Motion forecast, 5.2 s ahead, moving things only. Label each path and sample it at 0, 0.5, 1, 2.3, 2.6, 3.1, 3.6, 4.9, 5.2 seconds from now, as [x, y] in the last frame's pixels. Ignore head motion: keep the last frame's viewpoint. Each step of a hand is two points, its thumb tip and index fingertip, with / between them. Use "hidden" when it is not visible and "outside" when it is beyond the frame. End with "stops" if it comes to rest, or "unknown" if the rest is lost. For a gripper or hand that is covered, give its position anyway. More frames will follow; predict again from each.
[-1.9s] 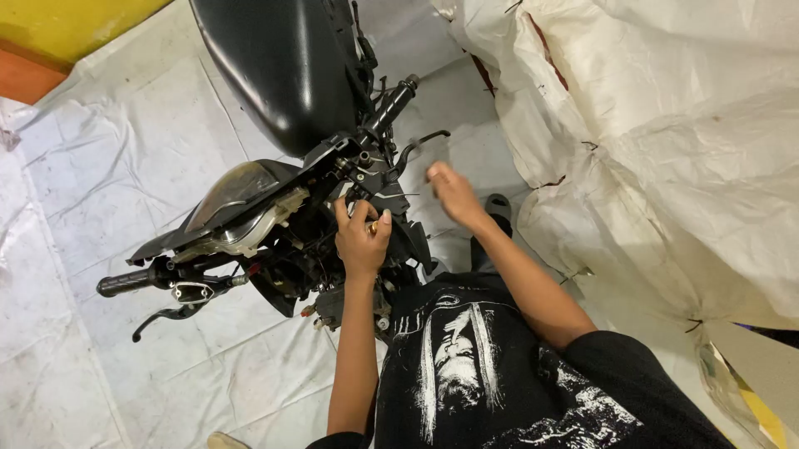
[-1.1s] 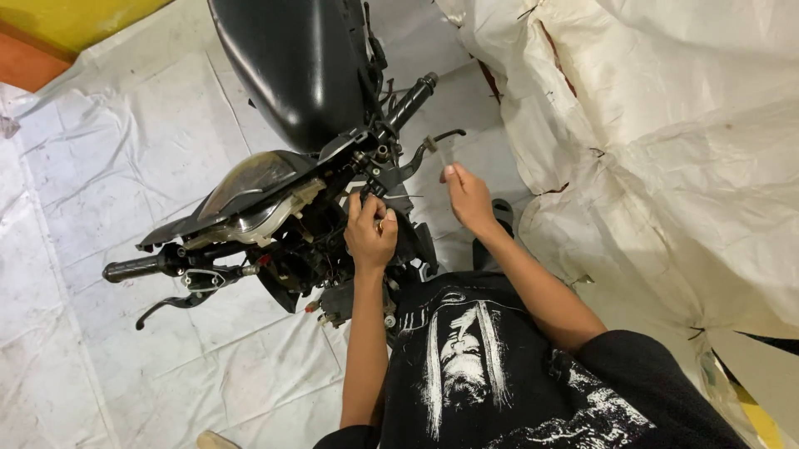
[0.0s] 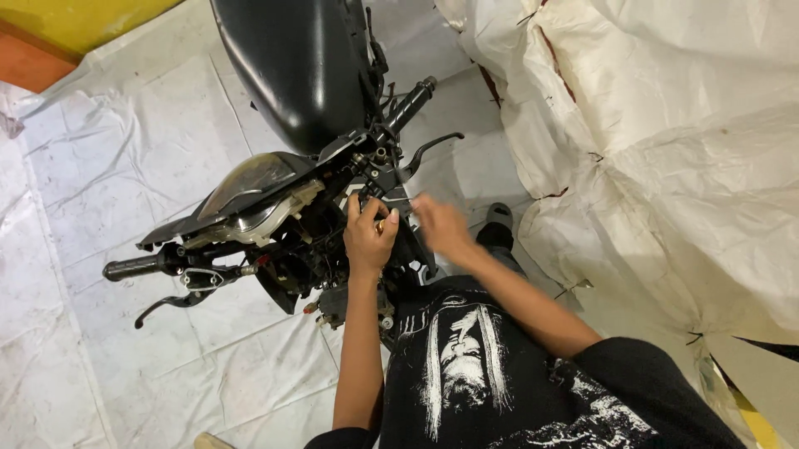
toothbrush: [406, 190] [405, 186] [392, 188] [391, 181] [392, 182] [422, 183] [409, 188] [424, 165] [448, 162]
right hand: [416, 207]/[419, 213] [412, 197]/[422, 203] [404, 202]/[416, 210] [402, 192]/[413, 201] [403, 195]/[413, 202] [428, 195]/[435, 206] [416, 203]/[427, 214] [422, 177]/[426, 195] [436, 174]/[435, 194]

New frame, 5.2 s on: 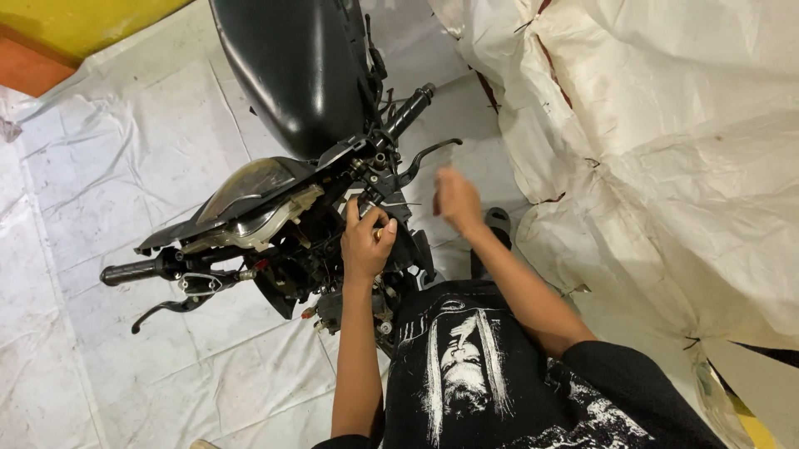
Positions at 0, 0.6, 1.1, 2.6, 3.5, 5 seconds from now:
toothbrush: [447, 163] [453, 163] [442, 161] [428, 170] [424, 174] [424, 188]
small clear bottle with gold top: [378, 233] [377, 232] [380, 231] [417, 205] [417, 199] [423, 208]
left hand: [398, 222]/[386, 227] [395, 221]/[384, 229] [402, 221]/[389, 226] [408, 184]/[415, 210] [400, 175]/[414, 198] [407, 185]/[422, 204]
right hand: [435, 176]/[435, 195] [451, 175]/[447, 194] [438, 170]/[433, 185] [434, 170]/[427, 180] [429, 179]/[425, 185] [431, 192]/[427, 197]

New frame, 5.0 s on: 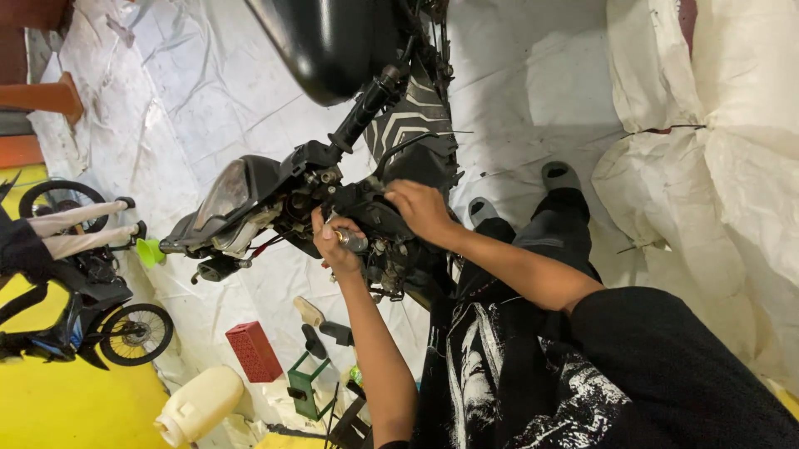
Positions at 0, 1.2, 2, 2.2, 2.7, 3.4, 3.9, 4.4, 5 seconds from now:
toothbrush: [381, 188] [394, 172] [390, 178] [382, 181] [395, 163] [394, 156] [385, 165] [367, 174] [380, 173]
small clear bottle with gold top: [351, 241] [345, 231] [353, 226] [354, 228] [356, 229] [366, 225] stops
left hand: [324, 227]/[357, 229] [352, 221]/[357, 221] [363, 221]/[355, 222] [362, 223]/[354, 223] [365, 226]/[360, 224] [372, 222]/[360, 209] [371, 225]/[357, 209] [371, 224]/[357, 210] [369, 224]/[354, 216]
right hand: [387, 194]/[387, 195] [394, 189]/[400, 198] [391, 196]/[400, 200] [381, 201]/[398, 198] [396, 176]/[412, 189] [403, 172]/[411, 181] [392, 180]/[404, 190] [374, 195]/[393, 203] [386, 189]/[398, 202]

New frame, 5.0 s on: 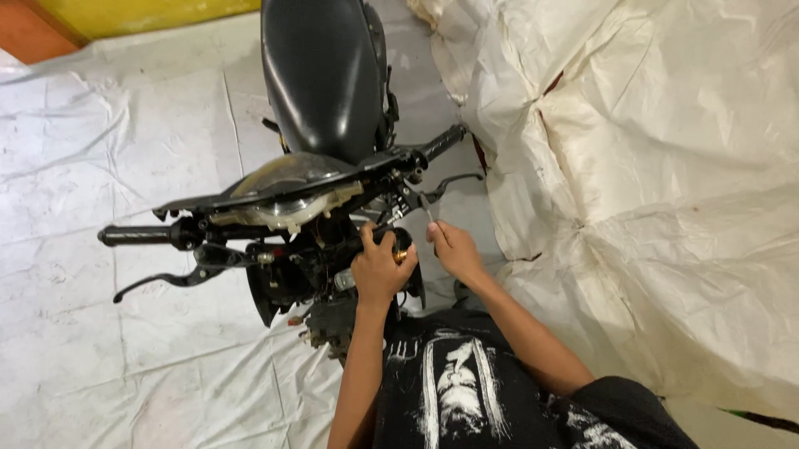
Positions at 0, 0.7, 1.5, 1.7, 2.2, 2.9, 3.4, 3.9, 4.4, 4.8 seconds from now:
toothbrush: [428, 213] [444, 207] [452, 195] [469, 185] [459, 192] [460, 207] [459, 189] [440, 187] [389, 279] outside
small clear bottle with gold top: [401, 254] [398, 257] [403, 249] [403, 247] [410, 240] [412, 235] [409, 237] [435, 289] [400, 401] outside
left hand: [414, 248]/[392, 245] [412, 247]/[392, 246] [418, 237]/[398, 243] [415, 234]/[397, 242] [420, 224]/[402, 238] [421, 219]/[407, 233] [418, 218]/[405, 235] [415, 275]/[421, 265] [369, 399]/[387, 381] outside
right hand: [433, 225]/[429, 244] [448, 216]/[446, 233] [459, 205]/[456, 221] [474, 195]/[470, 211] [462, 202]/[458, 220] [466, 190]/[456, 202] [457, 195]/[453, 211] [443, 197]/[442, 214] [401, 290]/[403, 305] outside

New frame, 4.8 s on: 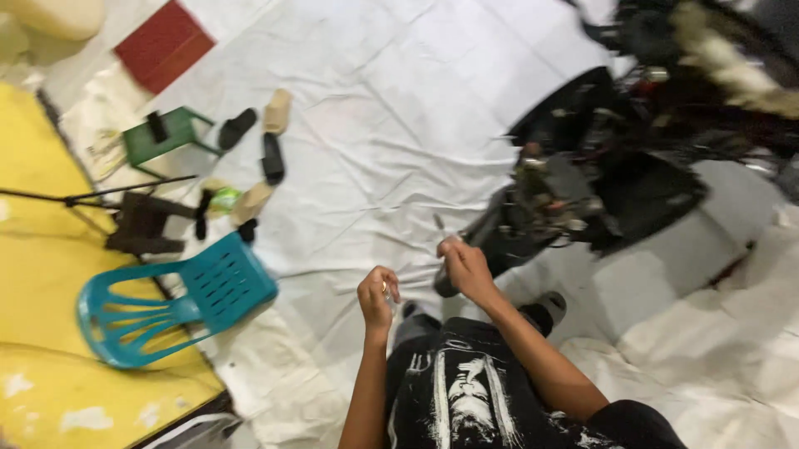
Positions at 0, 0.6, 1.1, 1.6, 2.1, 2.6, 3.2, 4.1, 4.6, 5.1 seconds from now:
toothbrush: [442, 229] [331, 256] [456, 178] [596, 91] [579, 101] [578, 116] [560, 124] [565, 119] [591, 144] [590, 152]
small clear bottle with gold top: [388, 296] [337, 315] [376, 213] [477, 83] [513, 60] [505, 64] [495, 87] [500, 94] [502, 97] [512, 107]
left hand: [381, 274]/[396, 283] [314, 290]/[340, 297] [373, 183]/[386, 204] [499, 74]/[487, 96] [533, 50]/[514, 80] [520, 59]/[507, 87] [517, 77]/[500, 104] [521, 92]/[506, 117] [526, 91]/[509, 115] [536, 103]/[519, 123]
right hand: [445, 246]/[438, 257] [340, 267]/[341, 270] [489, 168]/[484, 178] [584, 106]/[573, 110] [568, 112]/[556, 114] [563, 129]/[561, 135] [538, 140]/[540, 137] [553, 129]/[536, 136] [577, 157]/[561, 157] [571, 166]/[556, 163]

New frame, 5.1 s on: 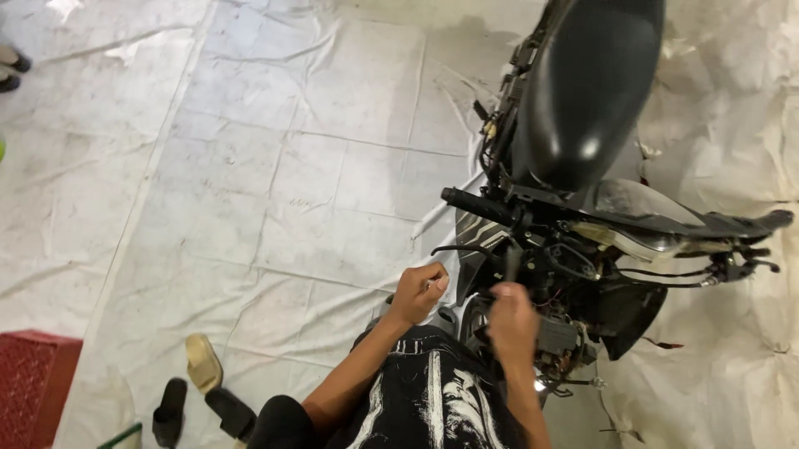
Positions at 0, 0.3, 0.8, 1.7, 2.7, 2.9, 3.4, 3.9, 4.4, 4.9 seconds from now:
toothbrush: [512, 269] [493, 271] [508, 271] [517, 272] [496, 277] [527, 280] [520, 280] [500, 285] [496, 266] [507, 261]
small clear bottle with gold top: [429, 286] [424, 284] [422, 287] [426, 286] [425, 278] [427, 280] [425, 278] [426, 275] [418, 265] [419, 263]
left hand: [449, 277]/[443, 290] [437, 278]/[435, 292] [434, 284]/[439, 291] [441, 278]/[444, 289] [437, 270]/[446, 275] [440, 274]/[449, 279] [434, 269]/[447, 275] [433, 267]/[444, 275] [428, 253]/[441, 262] [420, 249]/[434, 256]
right hand: [507, 293]/[492, 293] [492, 291]/[477, 297] [504, 294]/[490, 290] [509, 295]/[494, 293] [493, 300]/[479, 300] [522, 304]/[507, 302] [512, 302]/[498, 302] [497, 308]/[480, 307] [498, 285]/[480, 291] [504, 279]/[484, 282]

